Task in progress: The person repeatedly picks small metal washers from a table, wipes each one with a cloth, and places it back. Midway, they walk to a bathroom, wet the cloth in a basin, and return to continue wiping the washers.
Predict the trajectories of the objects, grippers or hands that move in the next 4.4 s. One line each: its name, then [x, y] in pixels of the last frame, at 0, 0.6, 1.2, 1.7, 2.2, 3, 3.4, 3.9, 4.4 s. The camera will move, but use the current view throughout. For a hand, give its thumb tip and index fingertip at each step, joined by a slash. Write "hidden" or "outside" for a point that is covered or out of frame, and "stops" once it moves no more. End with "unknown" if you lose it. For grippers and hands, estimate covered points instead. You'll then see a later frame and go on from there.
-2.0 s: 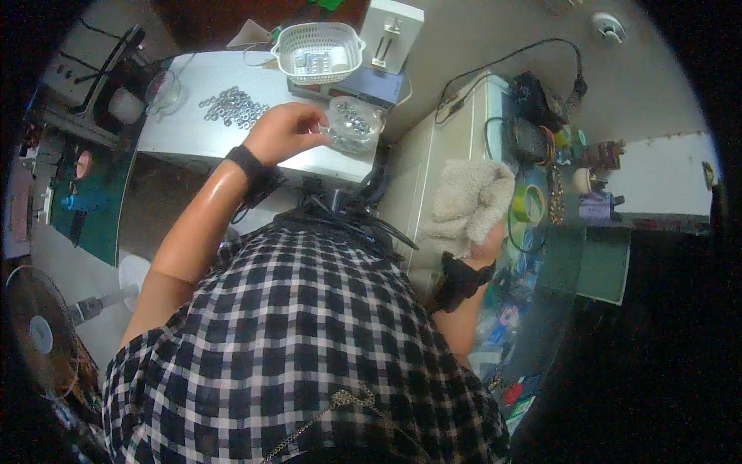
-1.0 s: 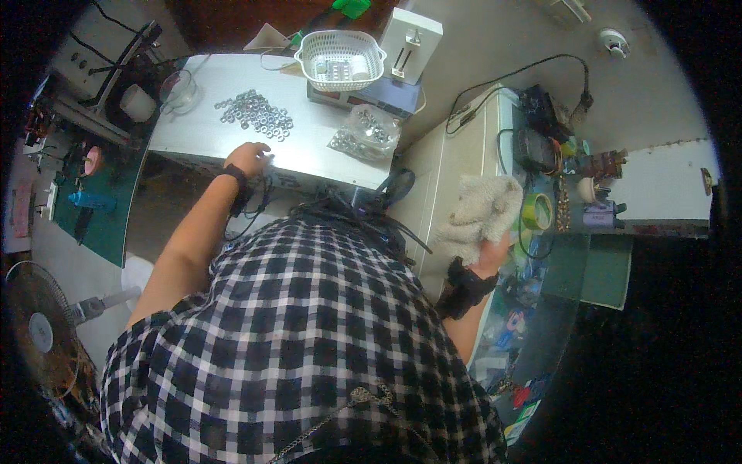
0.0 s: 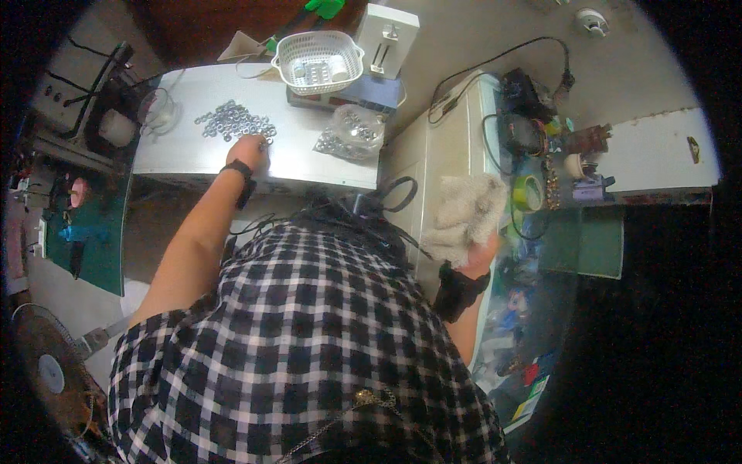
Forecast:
beige cloth: [466, 213] [396, 164] [390, 171] [405, 179] [410, 190] [492, 191] [509, 220] [499, 218] [490, 212]
small metal washer: [268, 142] [351, 142] [376, 159] [396, 172] [370, 150] [344, 130] [357, 123] hidden hidden
left hand: [264, 148]/[263, 145] [339, 155]/[367, 110] [373, 176]/[414, 105] [384, 183]/[397, 152] [386, 197]/[400, 173] [343, 141]/[341, 124] [358, 130]/[353, 119] [324, 136]/[328, 121] [247, 156]/[243, 147]
right hand: [487, 214]/[474, 192] [401, 144]/[373, 120] [384, 147]/[370, 126] [406, 170]/[399, 134] [396, 183]/[397, 144] [514, 185]/[493, 157] [528, 220]/[514, 193] [510, 212]/[505, 184] [506, 237]/[501, 214]

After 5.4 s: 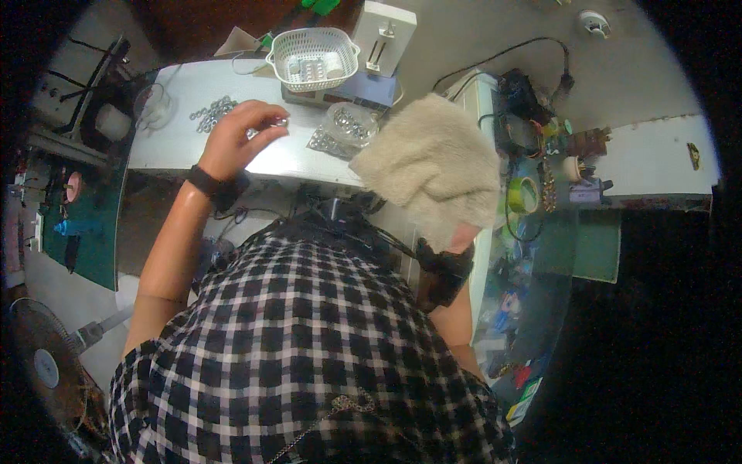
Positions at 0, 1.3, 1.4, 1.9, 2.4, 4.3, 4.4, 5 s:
beige cloth: [431, 166] [405, 210] [402, 206] [404, 202] [403, 201] [421, 193] [420, 190] [398, 193]
small metal washer: [282, 122] [392, 187] [387, 185] [381, 193] [373, 193] hidden hidden hidden
small metal washer: hidden hidden hidden hidden hidden [290, 123] [297, 124] [377, 178]
left hand: [280, 134]/[282, 119] [378, 202]/[390, 177] [377, 196]/[388, 173] [375, 206]/[374, 173] [358, 199]/[358, 178] [284, 133]/[288, 118] [292, 136]/[296, 119] [368, 193]/[374, 161]
right hand: [477, 172]/[454, 140] [411, 185]/[388, 156] [406, 181]/[388, 156] [394, 183]/[385, 151] [388, 188]/[384, 152] [442, 192]/[424, 166] [441, 186]/[419, 160] [379, 166]/[363, 142]

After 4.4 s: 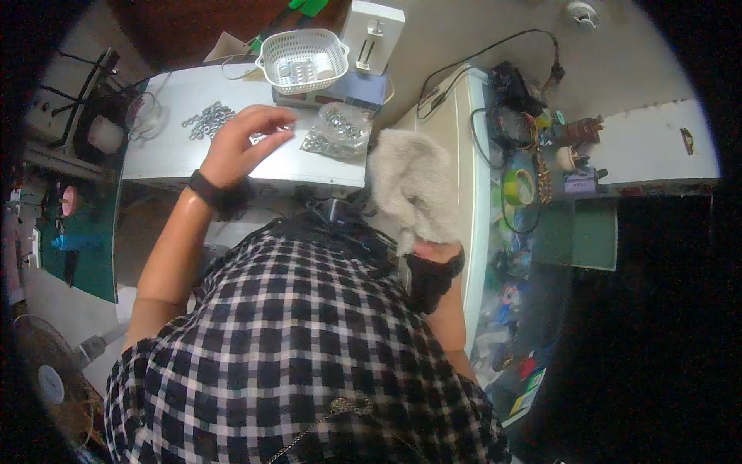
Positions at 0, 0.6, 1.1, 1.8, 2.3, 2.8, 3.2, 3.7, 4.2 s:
beige cloth: [414, 187] [392, 190] [401, 197] [406, 203] [341, 253] [368, 254] [468, 245] [470, 228] [483, 231]
small metal washer: [289, 126] [370, 177] [378, 174] [367, 185] [324, 141] [328, 128] [331, 122] hidden hidden
left hand: [284, 139]/[288, 121] [361, 192]/[366, 160] [364, 185]/[377, 158] [364, 195]/[364, 174] [320, 146]/[324, 131] [331, 148]/[333, 138] [328, 126]/[327, 119] [263, 134]/[267, 125] [232, 152]/[231, 141]
right hand: [434, 182]/[412, 157] [371, 164]/[355, 142] [384, 172]/[377, 142] [386, 196]/[395, 153] [355, 219]/[345, 209] [382, 230]/[375, 218] [455, 247]/[457, 221] [466, 214]/[466, 201] [461, 209]/[465, 206]

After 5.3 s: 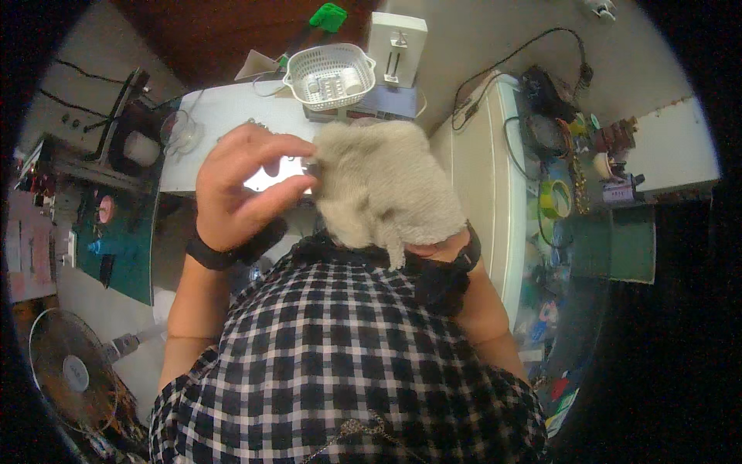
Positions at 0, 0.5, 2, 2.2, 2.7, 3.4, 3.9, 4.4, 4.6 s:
beige cloth: [385, 186] [393, 206] hidden hidden hidden [540, 410] [527, 280] [407, 209] [397, 233]
small metal washer: [310, 166] [352, 207] hidden hidden hidden hidden hidden hidden hidden
small metal washer: hidden hidden hidden hidden hidden hidden [254, 134] [357, 185] [361, 171]
left hand: [303, 181]/[302, 151] [345, 222]/[345, 188] [314, 151]/[326, 132] [270, 178]/[277, 159] [247, 196]/[248, 181] [247, 149]/[237, 138] [257, 139]/[255, 131] [345, 193]/[352, 168] [354, 222]/[370, 197]
right hand: [398, 180]/[372, 143] [371, 187]/[345, 167] [524, 267]/[515, 246] [525, 265]/[516, 246] [556, 284]/[549, 270] [540, 408]/[530, 412] [535, 279]/[523, 257] [370, 212]/[368, 157] [372, 227]/[368, 177]

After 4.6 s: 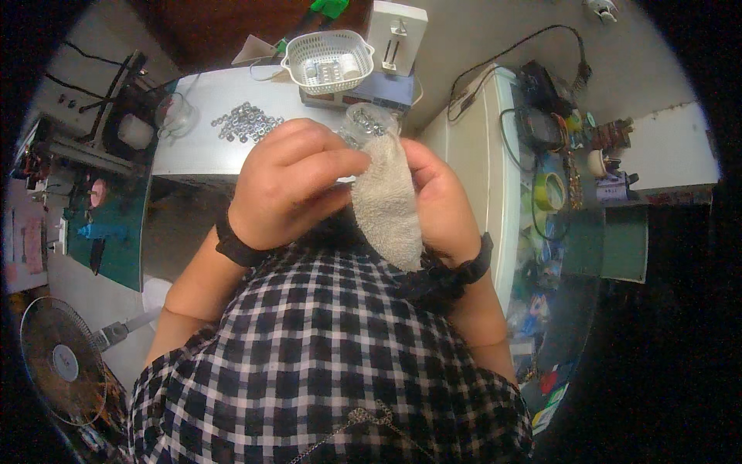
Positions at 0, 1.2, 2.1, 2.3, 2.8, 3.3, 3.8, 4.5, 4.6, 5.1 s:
beige cloth: [387, 201] [497, 220] [493, 207] [471, 199] [441, 194] [400, 127] [399, 137] [421, 152] [423, 150] [474, 148]
small metal washer: [353, 142] [363, 123] hidden hidden hidden hidden hidden hidden hidden hidden
small metal washer: hidden hidden hidden hidden [284, 149] [366, 124] hidden hidden hidden [371, 119]
left hand: [345, 189]/[362, 161] [362, 131]/[361, 119] [290, 148]/[290, 139] [283, 157]/[280, 147] [286, 151]/[284, 146] [371, 138]/[359, 117] [385, 141]/[379, 103] [402, 151]/[408, 128] [404, 151]/[409, 129] [369, 127]/[366, 114]
right hand: [363, 193]/[360, 146] [505, 197]/[491, 193] [496, 183]/[479, 185] [470, 179]/[456, 185] [444, 169]/[435, 165] [400, 126]/[379, 112] [384, 123]/[371, 107] [412, 144]/[404, 115] [417, 141]/[410, 111] [492, 131]/[468, 114]

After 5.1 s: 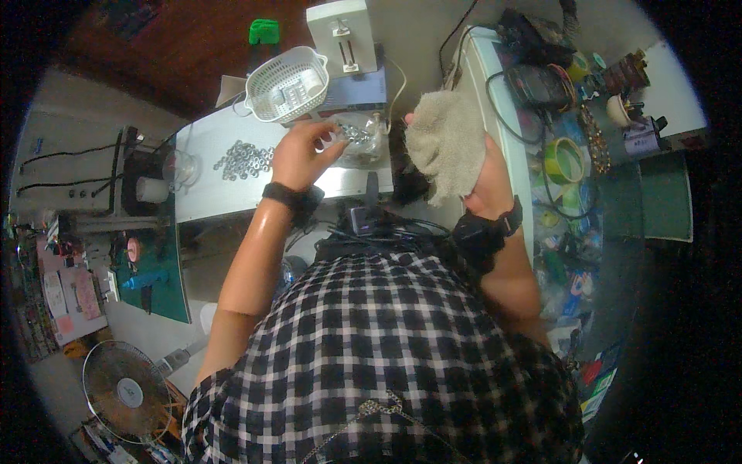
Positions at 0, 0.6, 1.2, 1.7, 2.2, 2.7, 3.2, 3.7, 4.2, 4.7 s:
beige cloth: [445, 145] [448, 157] [443, 164] [428, 152] [422, 154] [399, 161] [320, 185] [350, 194] [366, 188] [439, 168]
small metal washer: hidden hidden hidden hidden [274, 169] [267, 157] hidden hidden hidden [339, 126]
left hand: [341, 144]/[335, 131] [275, 177]/[271, 169] [279, 159]/[278, 149] [277, 163]/[277, 159] [276, 176]/[272, 170] [269, 167]/[263, 151] [291, 190]/[288, 143] [322, 203]/[310, 148] [338, 198]/[331, 143] [340, 142]/[335, 113]
right hand: [460, 118]/[429, 105] [468, 136]/[434, 122] [459, 140]/[427, 125] [438, 127]/[415, 115] [432, 126]/[407, 115] [406, 135]/[380, 125] [305, 182]/[289, 151] [328, 192]/[305, 167] [346, 190]/[331, 154] [439, 146]/[423, 129]

